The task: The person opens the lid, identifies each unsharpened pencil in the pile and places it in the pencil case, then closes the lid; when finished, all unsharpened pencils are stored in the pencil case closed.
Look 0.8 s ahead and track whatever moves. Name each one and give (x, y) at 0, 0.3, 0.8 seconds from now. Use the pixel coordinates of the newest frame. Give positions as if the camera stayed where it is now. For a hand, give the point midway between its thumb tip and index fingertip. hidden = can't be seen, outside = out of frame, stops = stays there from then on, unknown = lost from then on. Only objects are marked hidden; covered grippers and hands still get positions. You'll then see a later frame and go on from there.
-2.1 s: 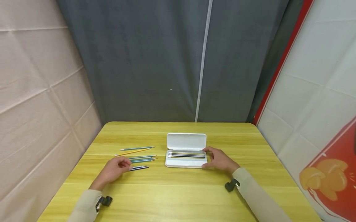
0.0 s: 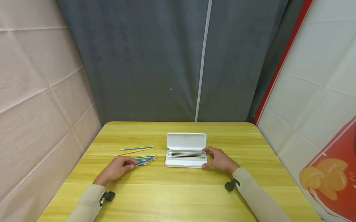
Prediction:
dark blue unsharpened pencil: (137, 164) (141, 162) (149, 159)
left hand: (134, 166) (138, 165) (145, 162)

